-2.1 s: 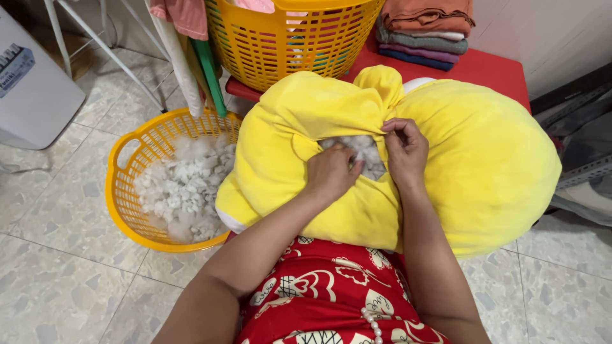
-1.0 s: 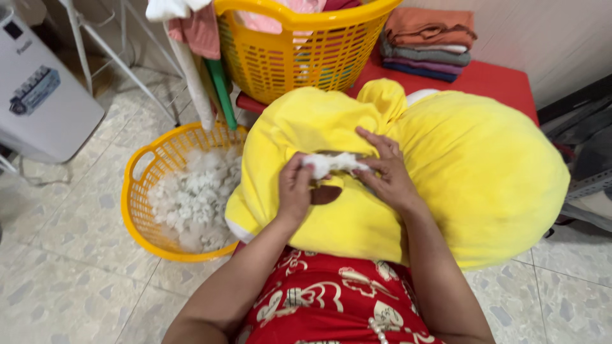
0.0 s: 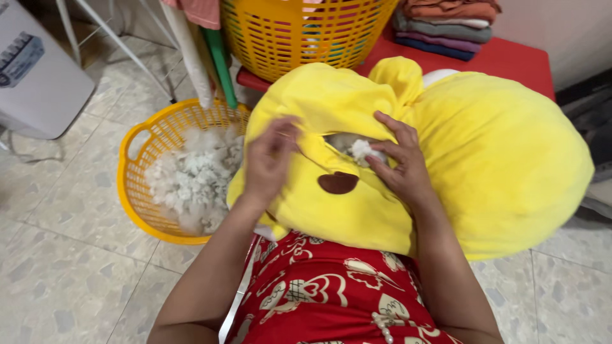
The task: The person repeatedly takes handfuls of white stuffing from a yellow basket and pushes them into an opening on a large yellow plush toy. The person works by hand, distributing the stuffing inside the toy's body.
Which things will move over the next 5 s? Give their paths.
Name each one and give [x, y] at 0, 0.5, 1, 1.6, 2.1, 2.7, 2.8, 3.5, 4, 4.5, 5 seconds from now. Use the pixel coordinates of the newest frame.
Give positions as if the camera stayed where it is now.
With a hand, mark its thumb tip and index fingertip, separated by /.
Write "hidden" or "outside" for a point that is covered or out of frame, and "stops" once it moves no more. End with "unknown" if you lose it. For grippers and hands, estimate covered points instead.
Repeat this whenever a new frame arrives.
large yellow plush toy: [416, 161] [408, 160] [423, 163] [415, 160] [410, 153] [419, 159] [416, 161] [418, 162] [421, 157] [418, 148] [421, 156]
clump of white stuffing: [362, 150] [357, 153] [347, 152] [345, 147] [200, 144] hidden hidden hidden hidden hidden hidden
clump of white stuffing: hidden hidden hidden hidden [402, 137] [399, 148] [396, 152] [374, 165] [376, 164] [223, 132] hidden
left hand: [292, 140]/[292, 119] [355, 153]/[353, 140] [338, 151]/[339, 139] [356, 155]/[357, 144] [215, 148]/[195, 141] [376, 165]/[379, 142] [393, 164]/[396, 145] [368, 178]/[363, 156] [366, 171]/[365, 161] [228, 135]/[217, 131] [367, 199]/[393, 167]
right hand: [368, 162]/[370, 149] [376, 174]/[373, 145] [374, 173]/[375, 138] [385, 157]/[380, 151] [399, 145]/[404, 143] [397, 159]/[396, 147] [394, 162]/[393, 147] [383, 176]/[384, 166] [388, 192]/[389, 181] [380, 214]/[378, 206] [388, 217]/[398, 198]

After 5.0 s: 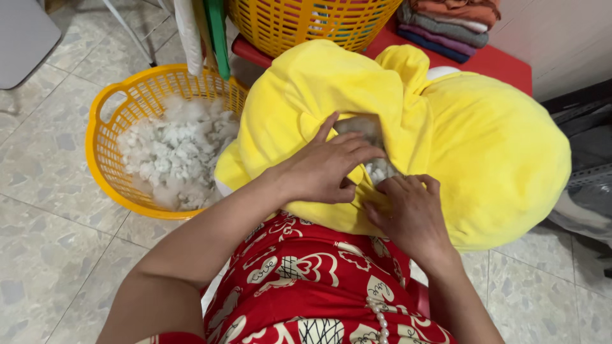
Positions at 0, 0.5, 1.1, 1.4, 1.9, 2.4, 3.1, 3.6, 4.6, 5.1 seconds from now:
clump of white stuffing: hidden hidden hidden hidden hidden [338, 150] [320, 141] [319, 149] [316, 143] [321, 140]
left hand: [346, 187]/[374, 157] [323, 226]/[319, 207] [331, 238]/[315, 228] [333, 223]/[324, 212] [335, 173]/[320, 153] [341, 152]/[338, 143] [313, 139]/[314, 135] [324, 149]/[325, 143] [316, 141]/[320, 133] [326, 135]/[334, 123]
right hand: [364, 207]/[375, 189] [344, 227]/[345, 209] [321, 205]/[311, 169] [340, 176]/[334, 156] [366, 180]/[351, 141] [360, 167]/[359, 148] [344, 170]/[342, 162] [336, 182]/[329, 164] [337, 175]/[336, 158] [345, 175]/[346, 154]

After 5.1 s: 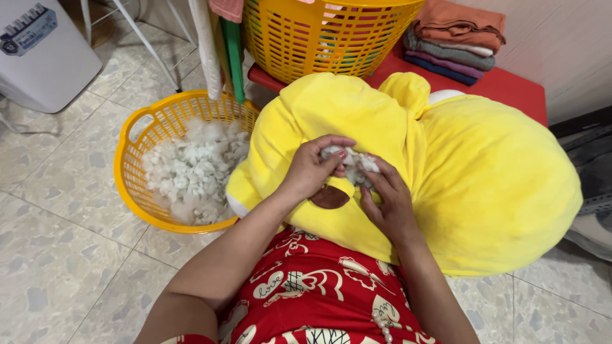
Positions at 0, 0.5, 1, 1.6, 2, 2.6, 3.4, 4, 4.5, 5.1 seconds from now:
large yellow plush toy: [409, 172] [406, 182] [413, 175] [417, 172] [415, 174] [416, 175] [418, 172] [421, 173] [422, 175] [411, 179]
clump of white stuffing: [339, 155] [206, 144] hidden hidden hidden hidden hidden hidden hidden hidden
clump of white stuffing: [366, 163] [368, 170] [373, 168] [323, 143] [217, 122] hidden hidden hidden hidden hidden
clump of white stuffing: hidden hidden hidden hidden hidden hidden [347, 164] [346, 154] [225, 130] hidden
clump of white stuffing: hidden hidden hidden hidden hidden hidden [396, 181] [382, 163] [397, 166] [386, 189]
left hand: [345, 151]/[353, 140] [212, 140]/[205, 133] [301, 141]/[305, 121] [335, 146]/[336, 133] [230, 120]/[226, 112] [352, 169]/[350, 154] [344, 165]/[347, 157] [337, 155]/[339, 147] [228, 132]/[212, 116] [394, 199]/[398, 154]
right hand: [362, 189]/[363, 170] [367, 192]/[366, 175] [369, 192]/[366, 174] [366, 196]/[363, 183] [361, 195]/[361, 188] [360, 201]/[363, 180] [389, 192]/[389, 179] [372, 192]/[379, 165] [389, 189]/[388, 163] [383, 194]/[424, 166]

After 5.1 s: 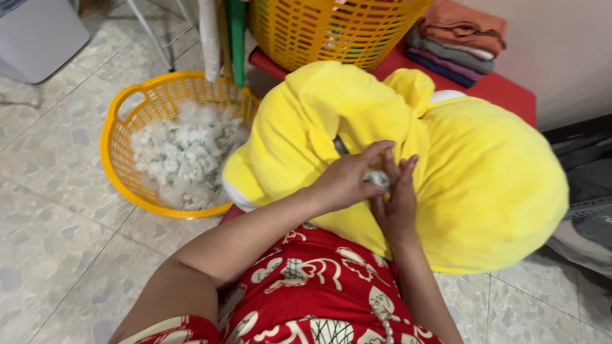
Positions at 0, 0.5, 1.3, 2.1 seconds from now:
large yellow plush toy: [402, 170] [405, 164] [404, 165] [382, 167]
clump of white stuffing: [377, 179] [239, 102] hidden hidden
left hand: [383, 188]/[390, 144] [251, 115]/[250, 97] [360, 187]/[361, 170] [341, 224]/[344, 209]
right hand: [372, 184]/[416, 157] [356, 189]/[357, 165] [357, 196]/[358, 188] [360, 214]/[365, 206]

